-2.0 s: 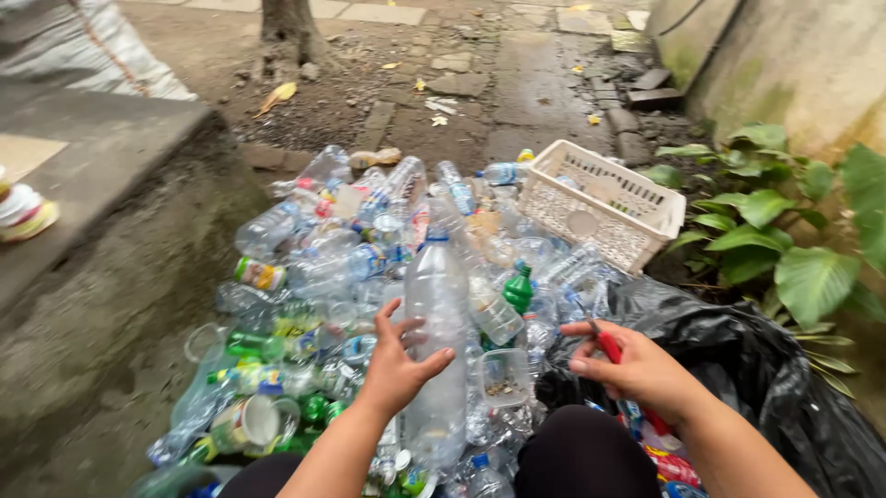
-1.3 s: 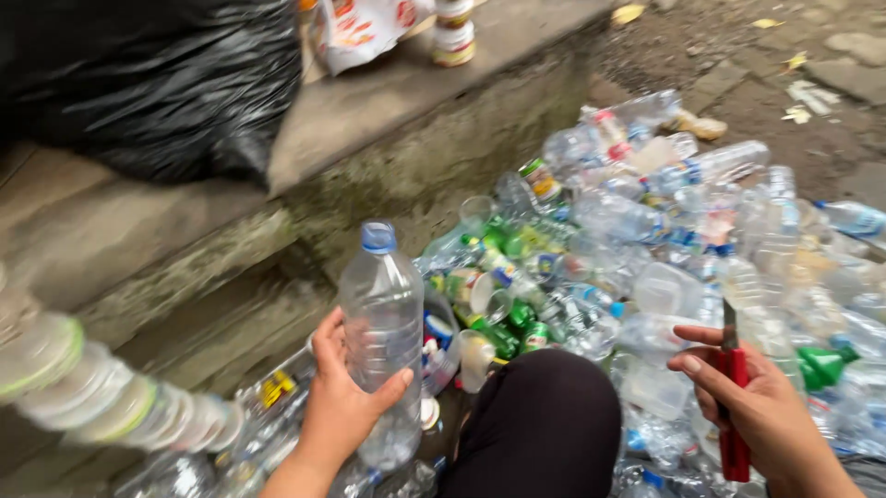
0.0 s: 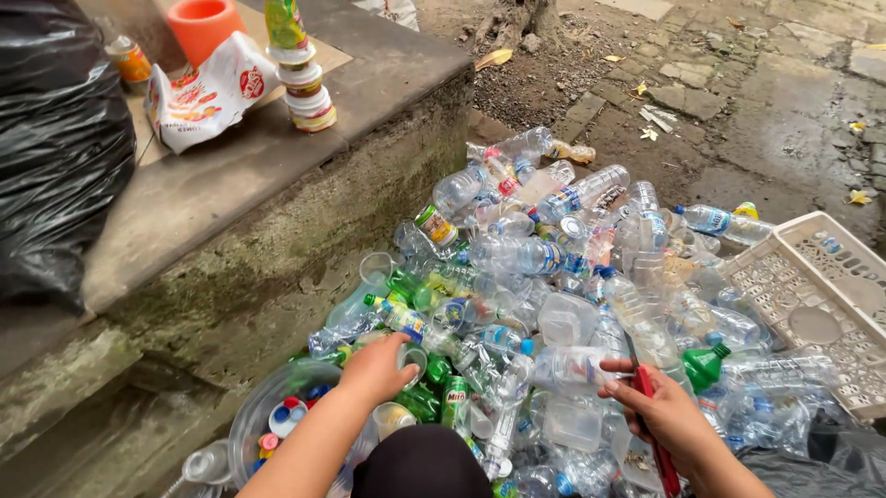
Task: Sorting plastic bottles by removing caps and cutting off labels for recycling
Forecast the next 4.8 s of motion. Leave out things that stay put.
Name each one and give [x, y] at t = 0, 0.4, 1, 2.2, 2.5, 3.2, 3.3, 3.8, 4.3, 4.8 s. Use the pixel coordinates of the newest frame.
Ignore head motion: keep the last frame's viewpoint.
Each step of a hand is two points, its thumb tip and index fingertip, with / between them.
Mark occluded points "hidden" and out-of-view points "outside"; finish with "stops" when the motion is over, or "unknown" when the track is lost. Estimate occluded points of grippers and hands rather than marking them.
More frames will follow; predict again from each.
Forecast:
red utility knife: [651, 415] [645, 405] [627, 418] [656, 409] [636, 418] [641, 418] [643, 419] [638, 420] [617, 430] [608, 427]
clear bottle with green neck ring: hidden hidden [411, 347] [595, 329] [597, 323] [596, 320] [597, 320] [592, 320] [567, 290] [526, 269]
dark blue bottle label: hidden hidden hidden [596, 365] [597, 365] [594, 364] [596, 363] [591, 359] [568, 334] [537, 304]
left hand: [410, 372]/[401, 341] [393, 348]/[393, 336] [410, 332]/[410, 326] [593, 367]/[582, 321] [597, 374]/[590, 316] [600, 373]/[584, 308] [601, 374]/[585, 307] [592, 373]/[580, 304] [573, 352]/[555, 286] [536, 316]/[519, 266]
right hand: [613, 387]/[605, 369] [616, 412]/[605, 393] [608, 431]/[595, 412] [680, 396]/[635, 355] [654, 398]/[622, 348] [659, 389]/[621, 340] [660, 388]/[620, 339] [655, 387]/[615, 340] [625, 403]/[591, 356] [613, 406]/[586, 360]

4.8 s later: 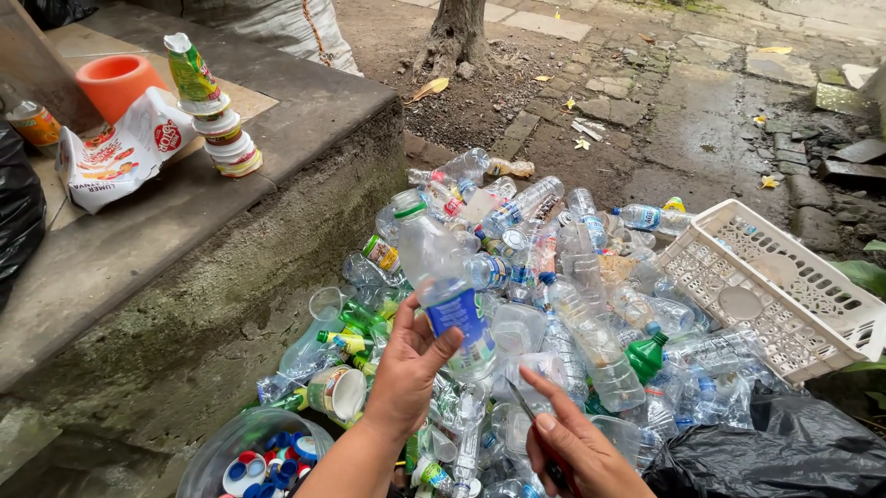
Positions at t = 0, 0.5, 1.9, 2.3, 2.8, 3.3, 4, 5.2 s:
red utility knife: [541, 437] [537, 424] [532, 419] [532, 425] [538, 420] [556, 426] stops
clear bottle with green neck ring: [446, 293] [461, 308] [474, 316] [471, 313] [477, 318] [475, 315] [483, 319] [504, 338]
dark blue bottle label: [460, 326] [468, 333] [477, 339] [475, 339] [482, 341] [484, 343] [493, 349] [502, 372]
left hand: [457, 339]/[442, 291] [464, 340]/[454, 305] [475, 346]/[464, 314] [470, 342]/[463, 314] [476, 345]/[472, 325] [475, 346]/[466, 317] [483, 354]/[478, 320] [501, 377]/[492, 331]
right hand: [541, 416]/[518, 373] [528, 423]/[519, 368] [532, 420]/[516, 371] [529, 428]/[514, 376] [533, 415]/[515, 370] [553, 399]/[530, 358] [549, 398]/[530, 357] [554, 381]/[534, 338]

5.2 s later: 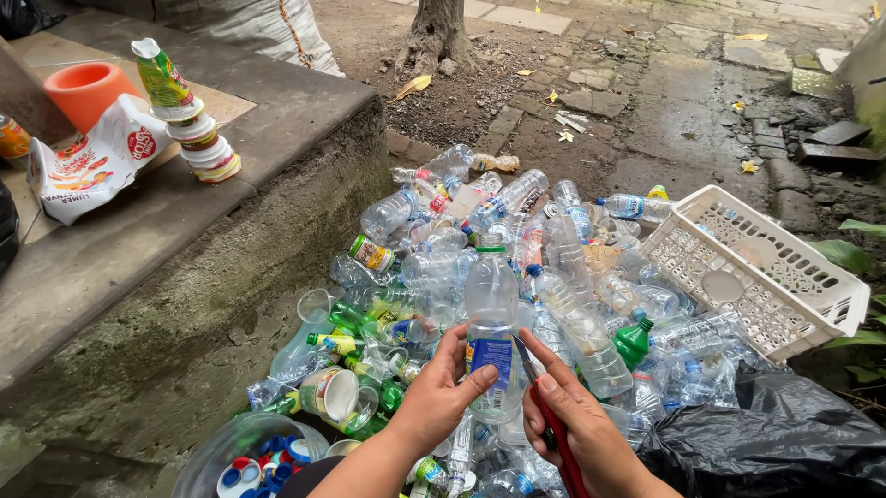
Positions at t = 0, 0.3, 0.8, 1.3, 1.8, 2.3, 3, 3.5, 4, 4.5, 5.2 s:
red utility knife: [551, 418] [549, 423] [576, 407] [596, 376] [615, 366] [592, 381] [748, 458] outside outside outside outside
clear bottle with green neck ring: [491, 332] [488, 330] [492, 325] [531, 349] [570, 357] [525, 370] [560, 372] [554, 379] [549, 379] [557, 387] outside
dark blue bottle label: [491, 367] [486, 366] [486, 365] [514, 382] [497, 370] [523, 378] [687, 395] outside outside hidden hidden
left hand: [490, 371]/[480, 326] [487, 370]/[478, 322] [492, 374]/[478, 322] [520, 398]/[507, 355] [494, 377]/[464, 325] [536, 388]/[520, 366] [546, 389]/[572, 368] [546, 394]/[563, 371] [538, 393]/[552, 368] [560, 404]/[564, 376] outside
right hand: [542, 373]/[521, 330] [539, 377]/[518, 335] [567, 363]/[552, 325] [555, 355]/[566, 332] [592, 337]/[585, 312] [568, 345]/[564, 321] [713, 420]/[726, 406] outside outside outside/[772, 478] outside

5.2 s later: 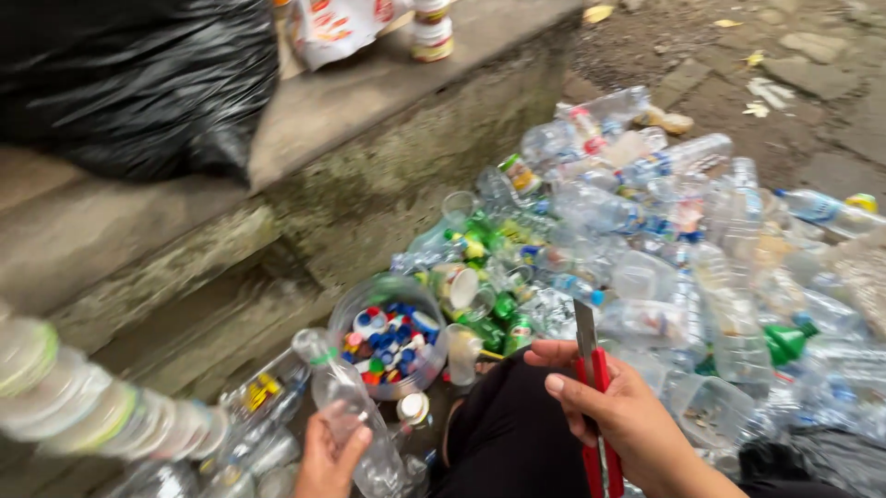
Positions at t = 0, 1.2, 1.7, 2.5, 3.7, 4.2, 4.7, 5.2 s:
red utility knife: [595, 404] [492, 418] [488, 417] [500, 413] [494, 408] [489, 404] [487, 403] [628, 343]
clear bottle with green neck ring: [349, 415] [371, 460] [371, 460] hidden hidden hidden hidden hidden
yellow and white instant noodle cup: [414, 411] [414, 411] [414, 411] [408, 411] [310, 352] [316, 348] [296, 333] [290, 331]
left hand: [366, 437]/[346, 405] outside/[335, 459] [394, 471]/[390, 439] [427, 430]/[431, 411] [306, 358]/[302, 335] [311, 346]/[308, 317] [320, 343]/[305, 314] [443, 321]/[444, 309]
right hand: [557, 384]/[539, 353] [458, 406]/[446, 390] [454, 414]/[444, 398] [473, 421]/[462, 404] [467, 418]/[457, 402] [464, 419]/[453, 403] [462, 420]/[452, 403] [598, 342]/[578, 327]

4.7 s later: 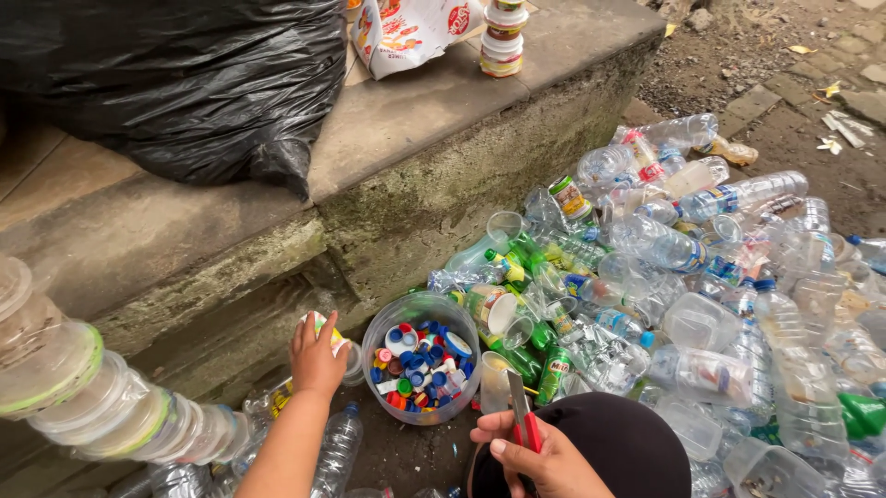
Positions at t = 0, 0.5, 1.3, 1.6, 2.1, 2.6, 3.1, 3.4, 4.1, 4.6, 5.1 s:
red utility knife: [525, 433] [690, 386] [739, 406] [749, 403] [765, 409] [767, 411] [758, 411] [759, 409] [751, 399] [796, 423] [874, 465]
clear water bottle with light blue label: [613, 322] [613, 322] [613, 322] [613, 322] [613, 322] [613, 322] [613, 322] [613, 322] [601, 325] [698, 313] [794, 341]
light blue bottle cap: [647, 339] [647, 339] [647, 339] [647, 339] [647, 339] [647, 339] [647, 339] [647, 339] [646, 301] [646, 260] [708, 285]
crumpled clear plastic bottle: [599, 354] [599, 354] [599, 354] [592, 353] [592, 327] [520, 267] [538, 282] [538, 282] [538, 282] hidden hidden
left hand: [347, 346]/[335, 315] [476, 336]/[478, 324] [536, 333]/[538, 322] [563, 352]/[556, 332] [548, 323]/[552, 319] [525, 317]/[512, 299] [540, 392]/[562, 366] [560, 367]/[573, 355] [616, 351]/[623, 345] [658, 277]/[643, 256] [722, 299]/[706, 267]
right hand: [498, 449]/[487, 428] [657, 382]/[631, 362] [711, 409]/[696, 397] [722, 402]/[708, 392] [738, 391]/[719, 383] [738, 388]/[720, 380] [730, 388]/[714, 380] [731, 387]/[715, 378] [725, 384]/[711, 378] [786, 371]/[769, 373] outside/[857, 378]

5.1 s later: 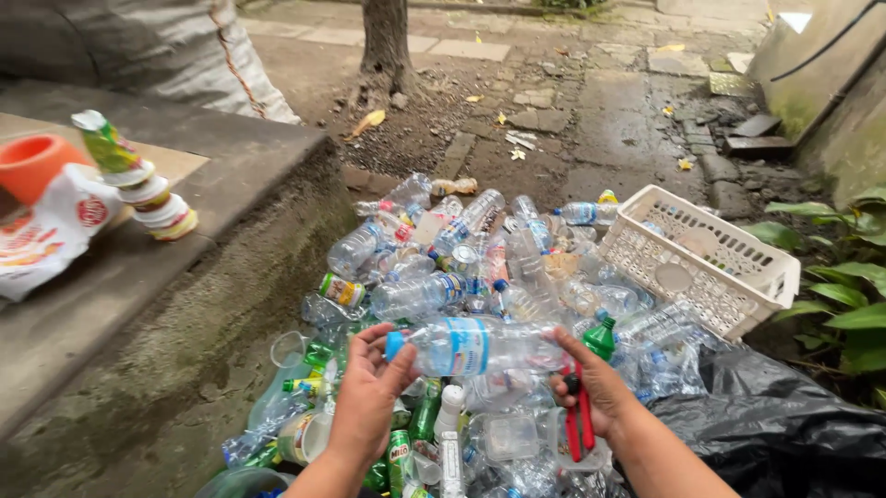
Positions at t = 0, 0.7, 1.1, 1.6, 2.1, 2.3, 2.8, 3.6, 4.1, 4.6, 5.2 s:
red utility knife: [577, 401] [595, 382] [578, 379] [551, 392] [538, 408] [530, 425] [516, 432] [516, 431] [514, 442] [508, 440] [503, 420]
clear water bottle with light blue label: [482, 347] [500, 361] [485, 360] [450, 381] [452, 353] [440, 348] [450, 372] [456, 371] [450, 373] [440, 365] [457, 395]
light blue bottle cap: [395, 347] [408, 367] [389, 371] [326, 407] hidden hidden hidden hidden hidden hidden hidden
left hand: [407, 353]/[395, 329] [415, 381]/[410, 357] [394, 380]/[389, 362] [328, 417]/[323, 406] [347, 438]/[312, 400] [430, 364]/[383, 335] [453, 380]/[422, 334] [468, 384]/[431, 335] [463, 382]/[421, 335] [447, 373]/[404, 332] [453, 377]/[424, 346]
right hand: [562, 333]/[545, 341] [584, 334]/[571, 344] [557, 350]/[545, 351] [521, 371]/[512, 345] [519, 362]/[506, 363] [518, 357]/[487, 368] [506, 381]/[481, 347] [502, 377]/[479, 342] [495, 390]/[474, 353] [490, 401]/[475, 362] [486, 398]/[474, 356]

